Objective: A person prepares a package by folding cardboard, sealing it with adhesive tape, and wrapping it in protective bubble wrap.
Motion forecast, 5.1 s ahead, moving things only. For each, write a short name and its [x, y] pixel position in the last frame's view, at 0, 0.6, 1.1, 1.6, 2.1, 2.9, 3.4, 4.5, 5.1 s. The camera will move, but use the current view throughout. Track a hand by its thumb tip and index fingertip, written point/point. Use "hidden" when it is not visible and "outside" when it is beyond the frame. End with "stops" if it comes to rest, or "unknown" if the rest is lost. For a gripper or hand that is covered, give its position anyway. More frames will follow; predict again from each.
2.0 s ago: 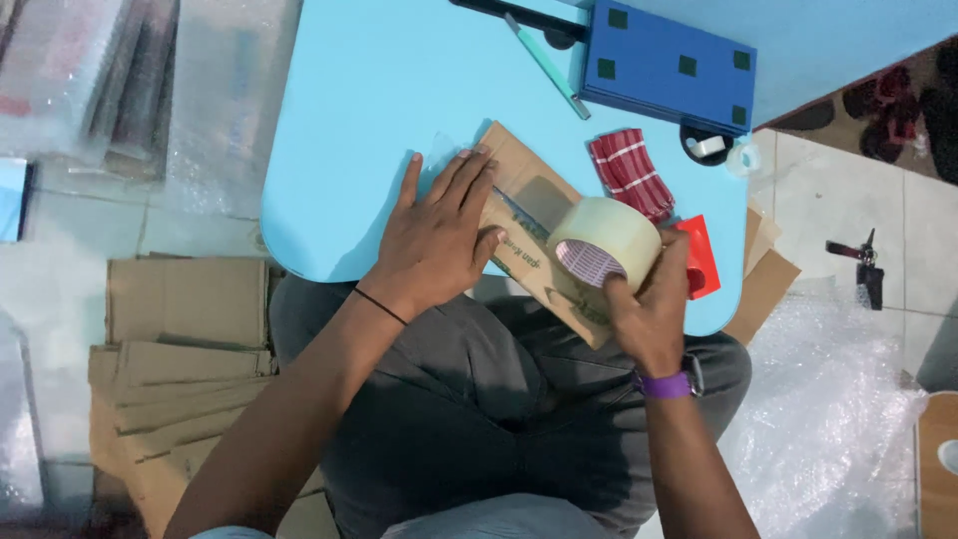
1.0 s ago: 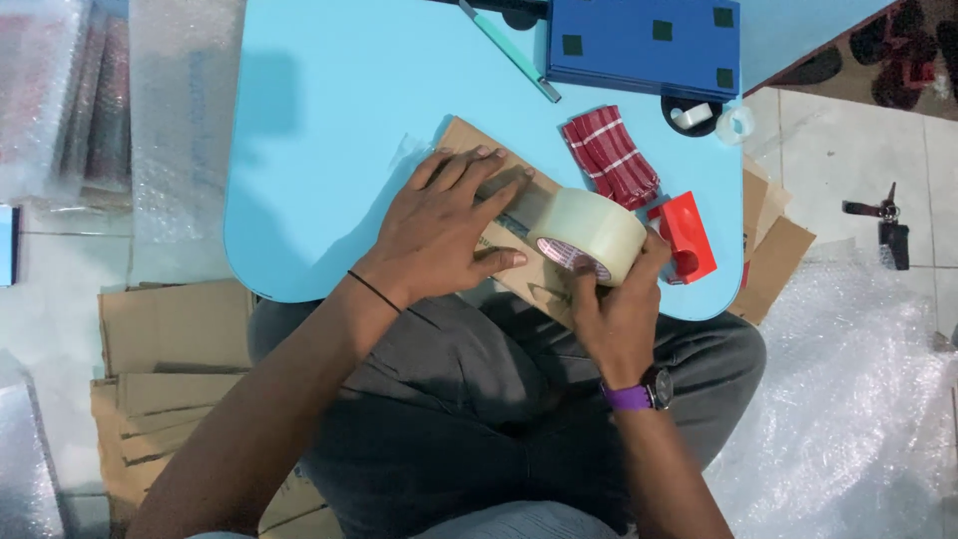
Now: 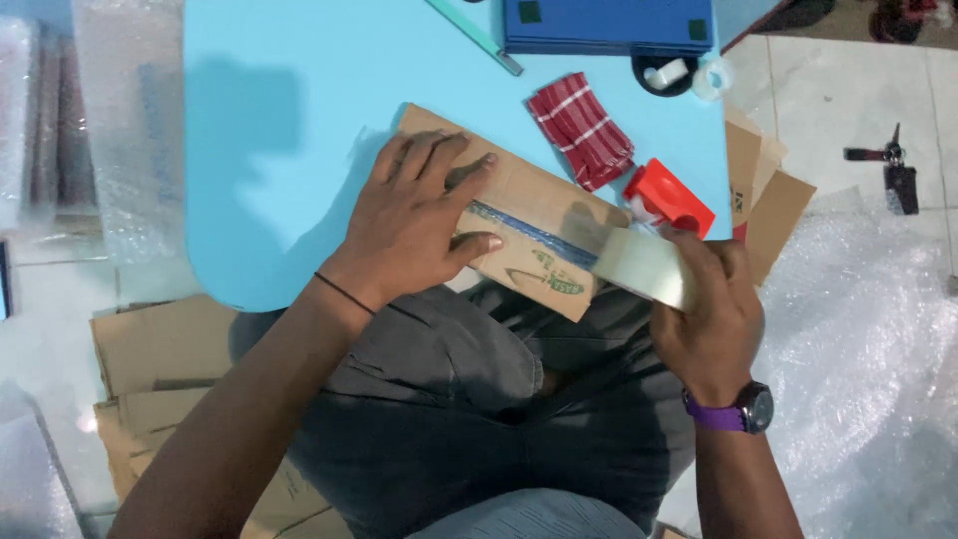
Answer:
folded cardboard package: [501, 214] [496, 214] [489, 215] [497, 211] [497, 209] [498, 211] [508, 222] [526, 227] [532, 230]
roll of clear packing tape: [647, 266] [645, 277] [639, 277] [640, 293] [645, 292] [652, 287] [636, 282] [609, 295] [613, 309]
left hand: [497, 238]/[488, 163] [539, 276]/[583, 207] [567, 301]/[573, 192] [570, 297]/[581, 192] [571, 294]/[581, 202] [572, 292]/[588, 200] [528, 280]/[513, 184] [403, 195]/[337, 180] [397, 152]/[400, 160]
right hand: [666, 272]/[668, 228] [645, 286]/[657, 234] [655, 316]/[656, 238] [657, 322]/[611, 271] [657, 305]/[615, 266] [642, 303]/[587, 273] [638, 329]/[587, 280] [637, 325]/[588, 295] [639, 336]/[594, 301]

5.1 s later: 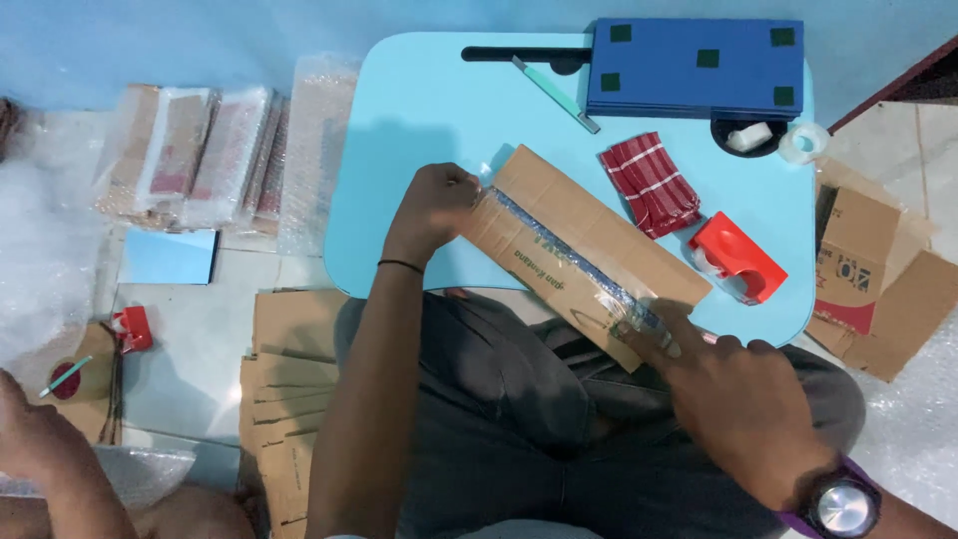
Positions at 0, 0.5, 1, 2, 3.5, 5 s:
folded cardboard package: [581, 255] [571, 251] [566, 255] [547, 289] [526, 241] [449, 208]
roll of clear packing tape: [659, 335] [661, 336] [662, 338] [680, 339] [599, 293] [460, 245]
left hand: [471, 187]/[476, 195] [457, 183]/[474, 198] [465, 212]/[480, 196] [462, 228]/[454, 238] [508, 218]/[522, 183] [367, 163]/[404, 165]
right hand: [686, 367]/[639, 326] [681, 372]/[635, 329] [687, 373]/[648, 337] [722, 374]/[642, 333] [584, 303]/[693, 244] [468, 283]/[505, 215]

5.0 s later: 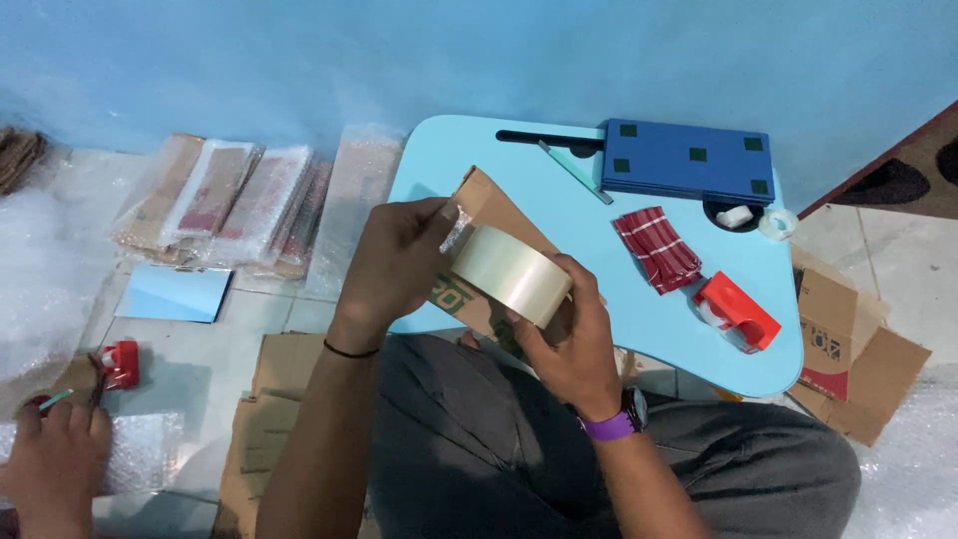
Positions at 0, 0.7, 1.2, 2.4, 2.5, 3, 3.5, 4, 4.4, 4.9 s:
folded cardboard package: [501, 247] [559, 248] [569, 196] [562, 167] [570, 162] [562, 156] [560, 157] stops
roll of clear packing tape: [510, 275] [554, 302] [574, 230] [556, 215] [562, 215] [551, 218] [552, 221] [550, 228] stops
mint green craft knife: [575, 172] [575, 172] hidden hidden hidden hidden hidden [706, 194] [684, 184] [652, 182]
left hand: [445, 205]/[467, 212] [566, 201]/[584, 167] [582, 94]/[579, 74] [576, 242]/[557, 161] [581, 250]/[560, 162] [569, 258]/[546, 172] [570, 255]/[517, 162] [563, 249]/[530, 200] [561, 251]/[555, 217] [565, 266]/[577, 256]
right hand: [514, 308]/[550, 253] [525, 365]/[548, 302] [535, 296]/[563, 239] [822, 286]/[820, 259] [816, 282]/[805, 264] [618, 185]/[623, 176] [698, 204]/[698, 201] [768, 205]/[778, 189] [730, 188]/[743, 182] [733, 199]/[715, 187]

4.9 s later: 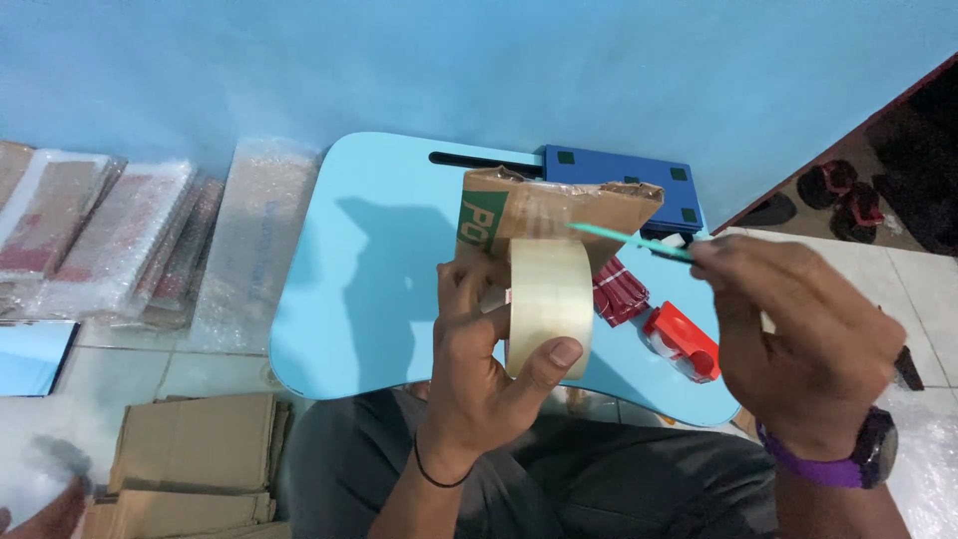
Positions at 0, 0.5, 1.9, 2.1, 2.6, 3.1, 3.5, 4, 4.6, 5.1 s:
folded cardboard package: [554, 225] [564, 227] [509, 245] [492, 251] [481, 255] [482, 280] [475, 279] [477, 283] [500, 281] [524, 296]
roll of clear packing tape: [548, 307] [554, 312] [707, 324] [742, 282] [699, 283] stops
mint green craft knife: [636, 241] [629, 245] [810, 226] [803, 193] [718, 207] [626, 186] [589, 180] [597, 249] [617, 251] [617, 251]
left hand: [573, 349]/[568, 325] [572, 347]/[570, 309] [596, 323]/[575, 319] [518, 321]/[510, 264] [540, 332]/[505, 283] [390, 307]/[395, 232] [370, 310]/[375, 237] [367, 297]/[385, 245] [392, 277]/[400, 250] [393, 268]/[414, 265]
right hand: [719, 265]/[712, 257] [713, 271]/[700, 266] [686, 348]/[777, 276] [710, 300]/[788, 229] [676, 307]/[713, 222] [647, 241]/[637, 214] [649, 208]/[620, 204] [652, 244]/[632, 255] [597, 318]/[582, 271] [642, 256]/[623, 248]

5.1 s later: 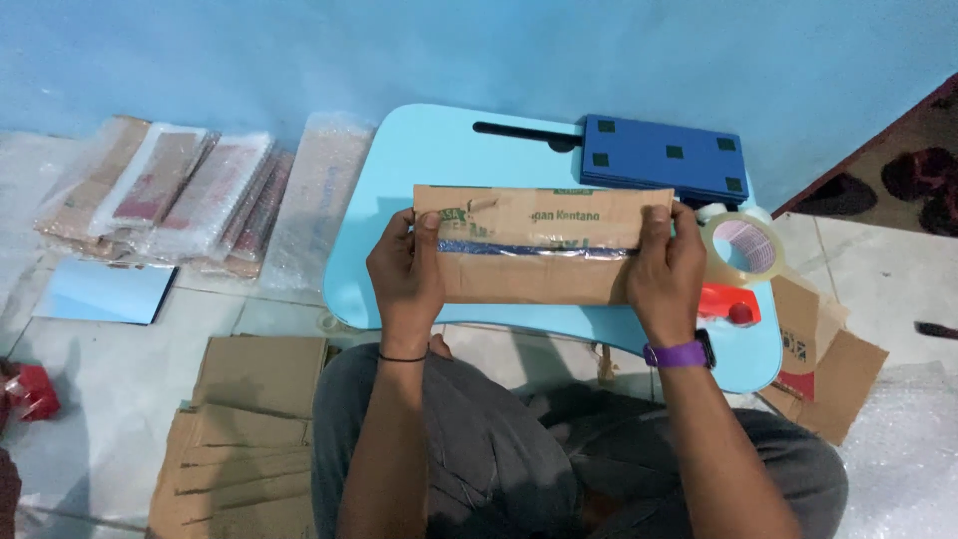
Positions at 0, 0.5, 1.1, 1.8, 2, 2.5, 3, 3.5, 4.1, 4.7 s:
folded cardboard package: [542, 246] [516, 263] [520, 254] [521, 239] [526, 238] [508, 250] [510, 265] [504, 277] stops
left hand: [422, 210]/[443, 214] [445, 242]/[418, 199] [539, 296]/[524, 238] [532, 294]/[507, 224] [535, 295]/[515, 228] [462, 265]/[453, 233] [477, 281]/[475, 284] [453, 319]/[466, 299] [511, 345]/[515, 340] [524, 355]/[529, 345]
right hand: [661, 210]/[646, 206] [597, 226]/[629, 205] [528, 276]/[537, 233] [545, 254]/[559, 216] [526, 259]/[532, 228] [539, 261]/[520, 241] [499, 253]/[504, 236] [492, 232]/[508, 196] [479, 241]/[499, 199] [466, 224]/[501, 185]

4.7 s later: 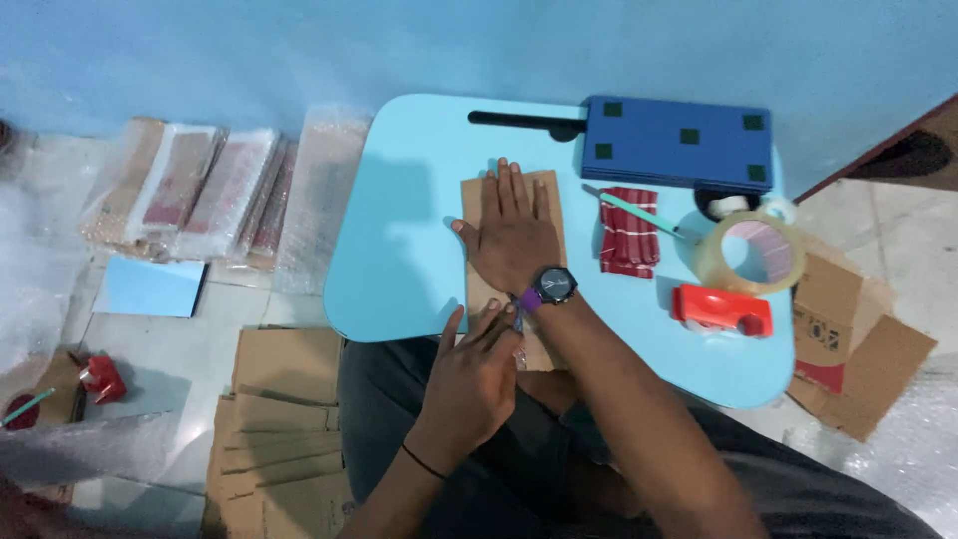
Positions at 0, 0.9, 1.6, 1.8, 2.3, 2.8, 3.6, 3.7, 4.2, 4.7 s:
left hand: [512, 359]/[516, 349] [526, 347]/[528, 337] [528, 364]/[528, 365] [519, 397]/[525, 385] [539, 410]/[532, 390] [506, 360]/[537, 392] [528, 348]/[526, 390] [529, 350]/[528, 391] [528, 356]/[531, 387] [558, 439]/[549, 440]
right hand: [457, 219]/[495, 173] [452, 222]/[489, 179] [458, 230]/[487, 186] [499, 205]/[503, 158] [539, 415]/[532, 396] [593, 369]/[607, 345] [529, 347]/[521, 389] [545, 342]/[529, 381] [558, 341]/[527, 394] [572, 347]/[556, 383]

